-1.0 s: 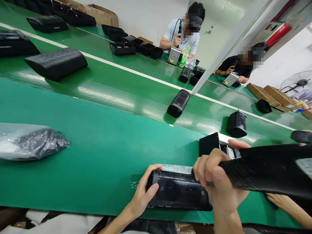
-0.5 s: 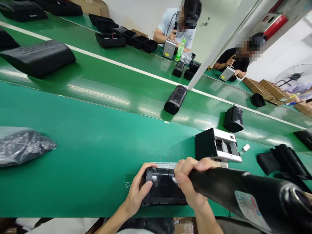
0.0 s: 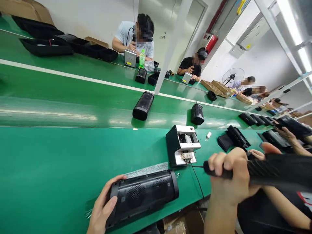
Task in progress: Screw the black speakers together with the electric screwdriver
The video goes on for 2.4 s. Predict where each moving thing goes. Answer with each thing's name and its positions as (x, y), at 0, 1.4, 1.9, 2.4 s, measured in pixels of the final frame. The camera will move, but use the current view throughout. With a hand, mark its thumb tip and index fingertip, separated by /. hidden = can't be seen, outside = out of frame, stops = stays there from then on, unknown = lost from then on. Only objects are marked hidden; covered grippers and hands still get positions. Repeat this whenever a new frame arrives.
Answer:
black electric screwdriver: (266, 170) (153, 144) (136, 178) (290, 176)
black speaker: (142, 195) (139, 198) (124, 206) (144, 191)
left hand: (114, 192)/(121, 179) (119, 194)/(128, 179) (117, 194)/(126, 180) (120, 190)/(121, 174)
right hand: (233, 150)/(235, 154) (102, 165)/(122, 142) (91, 188)/(108, 171) (213, 158)/(227, 139)

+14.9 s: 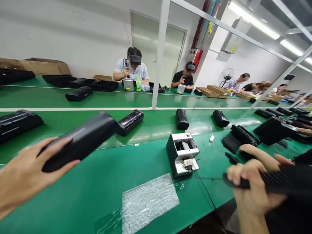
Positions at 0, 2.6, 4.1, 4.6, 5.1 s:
black electric screwdriver: (278, 181) hidden hidden (194, 176) (232, 138)
black speaker: (80, 141) (150, 206) (149, 210) (150, 210) (147, 210)
left hand: (77, 156)/(70, 139) (142, 222)/(149, 201) (119, 226)/(129, 199) (119, 227)/(128, 199) (119, 218)/(126, 196)

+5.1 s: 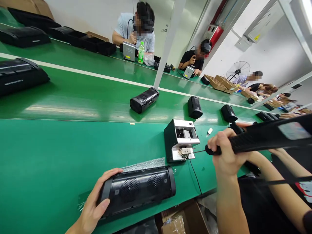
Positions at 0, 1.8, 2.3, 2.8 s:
black electric screwdriver: (261, 138) hidden (158, 178) (271, 164)
black speaker: (138, 189) (136, 191) (130, 193) (139, 189)
left hand: (108, 195)/(117, 173) (114, 201)/(121, 172) (115, 203)/(121, 173) (111, 194)/(119, 171)

